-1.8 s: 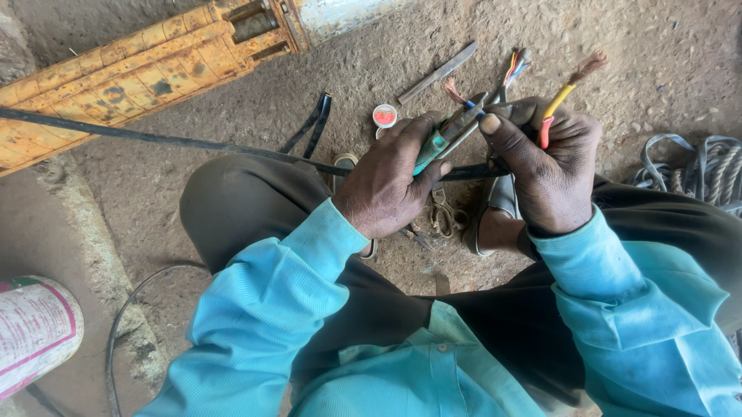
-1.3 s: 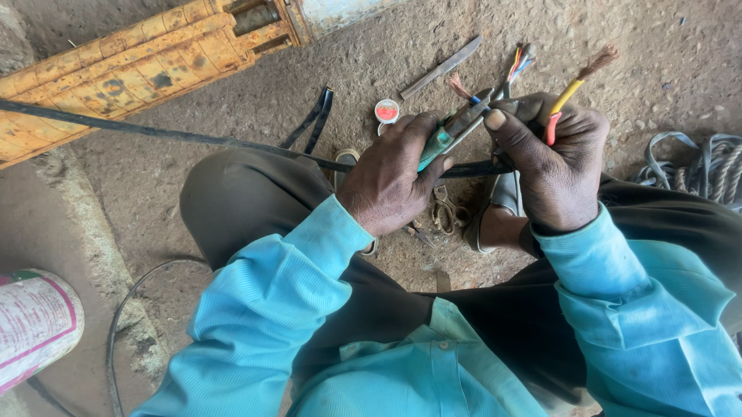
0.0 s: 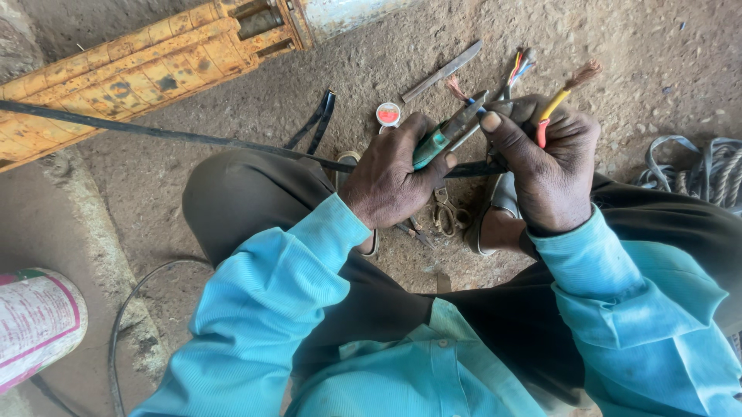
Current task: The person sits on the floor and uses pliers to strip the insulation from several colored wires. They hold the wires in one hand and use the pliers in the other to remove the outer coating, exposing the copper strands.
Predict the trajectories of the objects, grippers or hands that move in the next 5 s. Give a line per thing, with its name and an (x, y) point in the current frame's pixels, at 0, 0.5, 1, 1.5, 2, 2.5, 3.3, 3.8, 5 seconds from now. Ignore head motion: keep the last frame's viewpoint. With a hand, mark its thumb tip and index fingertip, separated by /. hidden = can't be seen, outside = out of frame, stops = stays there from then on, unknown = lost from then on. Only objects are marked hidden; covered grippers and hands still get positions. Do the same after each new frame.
green-handled pliers: (441, 137) (438, 134) (485, 60) (454, 92) (426, 133) (421, 126) (473, 62) (436, 130) (445, 73)
black cable with red, yellow and blue wires: (467, 169) (466, 165) (469, 179) (490, 163) (467, 157) (468, 158) (460, 187) (477, 164) (462, 155)
left hand: (455, 158)/(435, 142) (445, 139)/(433, 124) (472, 61)/outside (464, 94)/(461, 46) (438, 177)/(400, 174) (444, 144)/(422, 146) (463, 67)/(487, 11) (449, 142)/(428, 110) (444, 88)/(413, 84)
right hand: (489, 121)/(494, 129) (487, 116)/(503, 138) (552, 115)/(541, 120) (532, 101)/(534, 110) (491, 111)/(498, 101) (487, 110)/(492, 103) (534, 127)/(529, 126) (497, 120)/(503, 125) (504, 74)/(481, 85)

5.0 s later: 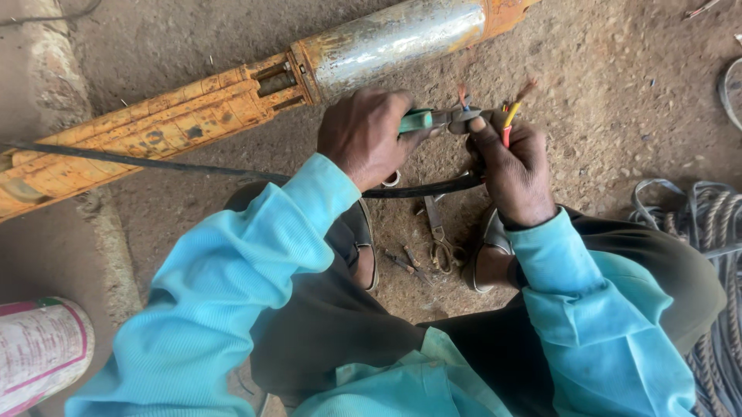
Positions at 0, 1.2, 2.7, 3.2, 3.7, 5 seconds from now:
green-handled pliers: (429, 119) hidden hidden hidden hidden (488, 89)
black cable with red, yellow and blue wires: (446, 186) (457, 157) hidden hidden (481, 152) (486, 144)
left hand: (429, 132)/(404, 128) (470, 70)/(456, 77) unknown
right hand: (476, 119)/(459, 129) (486, 78)/(500, 77) unknown

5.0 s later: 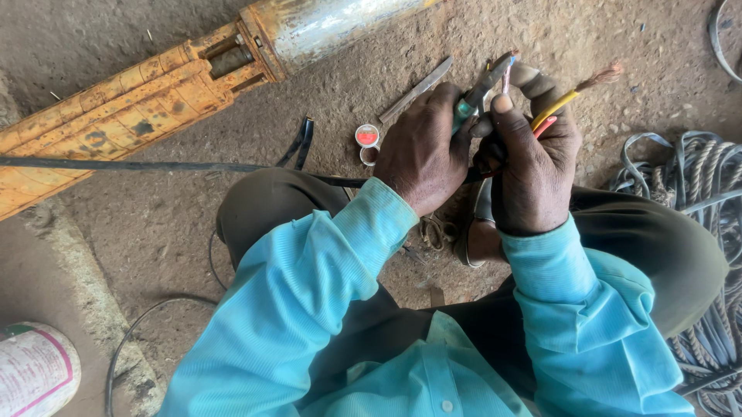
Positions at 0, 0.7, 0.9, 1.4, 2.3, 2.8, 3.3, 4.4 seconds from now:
green-handled pliers: (468, 104) (462, 105) (457, 107) (430, 119) (452, 116) (451, 122) (446, 133) (445, 130)
black cable with red, yellow and blue wires: (470, 176) (468, 174) (467, 173) (463, 173) (463, 183) (462, 183) (457, 183) (454, 183)
left hand: (471, 127)/(456, 113) (476, 115)/(455, 107) (473, 118)/(448, 108) (461, 121)/(453, 128) (445, 137)/(434, 104) (457, 140)/(434, 131) (463, 146)/(441, 151) (465, 148)/(451, 146)
right hand: (507, 102)/(510, 74) (504, 99)/(505, 78) (508, 98)/(507, 74) (513, 94)/(518, 75) (504, 107)/(503, 86) (496, 112)/(503, 91) (485, 120)/(484, 113) (483, 123)/(485, 118)

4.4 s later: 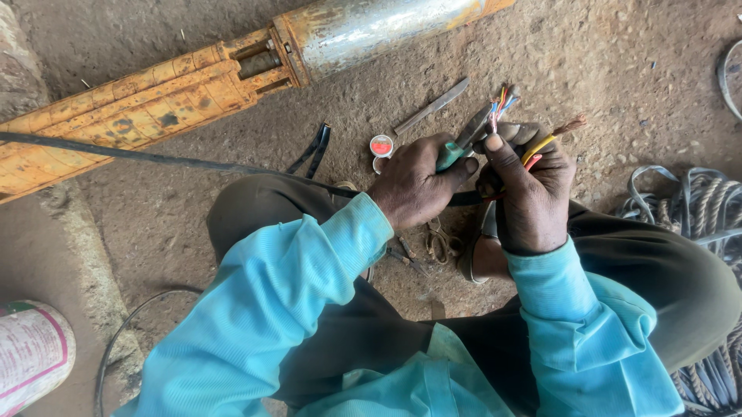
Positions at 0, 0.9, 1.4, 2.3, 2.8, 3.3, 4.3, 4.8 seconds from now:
green-handled pliers: (457, 147) (444, 140) (436, 110) (459, 84) (445, 76) (432, 69) (438, 152) (431, 124)
black cable with red, yellow and blue wires: (463, 198) (451, 201) (441, 193) (431, 181) (466, 147) (445, 182) (473, 163) (477, 127)
left hand: (475, 165)/(461, 163) (453, 151)/(435, 132) (430, 120)/(407, 103) (445, 96)/(429, 80) (463, 85)/(453, 80) (451, 66)/(439, 64) (464, 180)/(447, 157) (471, 138)/(447, 125)
right hand: (494, 143)/(496, 139) (489, 143)/(486, 142) (455, 142)/(465, 147) (452, 103)/(483, 134) (519, 71)/(551, 83) (506, 118)/(512, 126) (630, 67)/(613, 52) (617, 83)/(604, 59)

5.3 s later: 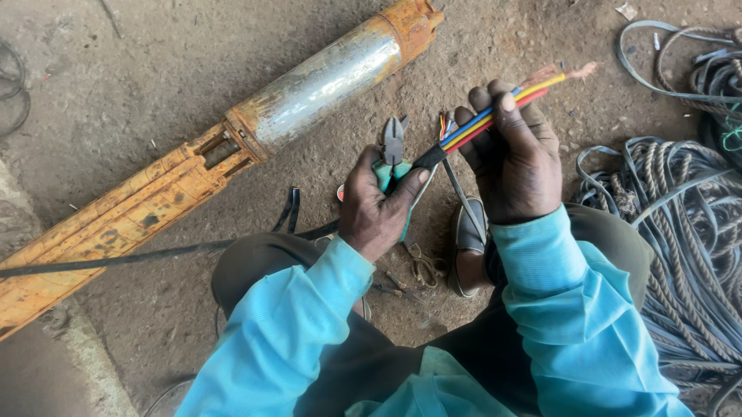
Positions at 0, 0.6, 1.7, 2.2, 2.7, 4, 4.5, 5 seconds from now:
green-handled pliers: (392, 169) (352, 159) (371, 162) (374, 168) (372, 170) (368, 169) (353, 166) (352, 165)
black cable with red, yellow and blue wires: (424, 162) (411, 174) (410, 179) (405, 183) (405, 183) (401, 185) stops
left hand: (424, 173)/(407, 168) (372, 152)/(367, 155) (405, 186)/(389, 187) (405, 187)/(393, 180) (401, 190)/(392, 188) (398, 192)/(389, 194) (390, 188)/(382, 188) (391, 189)/(380, 189)
right hand: (511, 103)/(497, 90) (494, 110)/(479, 99) (482, 125)/(468, 113) (468, 133)/(453, 122) (462, 135)/(447, 123) (452, 138)/(435, 124) (475, 135)/(431, 117) (460, 141)/(417, 135)

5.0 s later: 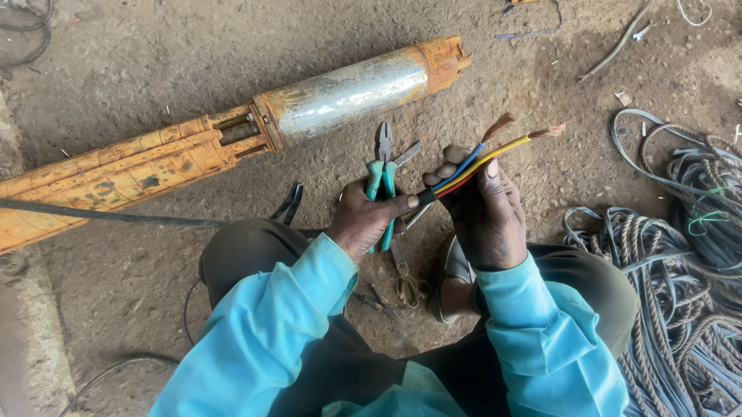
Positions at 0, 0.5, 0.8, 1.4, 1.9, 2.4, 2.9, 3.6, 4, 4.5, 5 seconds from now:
green-handled pliers: (381, 171) (389, 175) (389, 177) (385, 175) (385, 174) (387, 175) (381, 166) (387, 155) (397, 158) (388, 164) (366, 172)
black cable with red, yellow and blue wires: (423, 198) (426, 206) (427, 206) (427, 202) (426, 201) (423, 212) (418, 229) (414, 233) (418, 232) (411, 236) (406, 240)
left hand: (415, 201)/(403, 199) (419, 207)/(408, 202) (420, 208)/(408, 203) (416, 204)/(404, 201) (416, 203)/(405, 202) (412, 197)/(400, 203) (373, 178)/(368, 152) (357, 175)/(380, 120) (362, 170)/(388, 126) (367, 179)/(374, 133) (361, 193)/(357, 149)
right hand: (497, 167)/(454, 155) (482, 169)/(465, 164) (480, 169)/(466, 161) (486, 164)/(461, 149) (492, 166)/(471, 140) (485, 165)/(463, 167) (468, 174)/(444, 177) (456, 178)/(440, 169) (445, 185)/(432, 182) (438, 188)/(428, 195) (424, 197)/(414, 199)

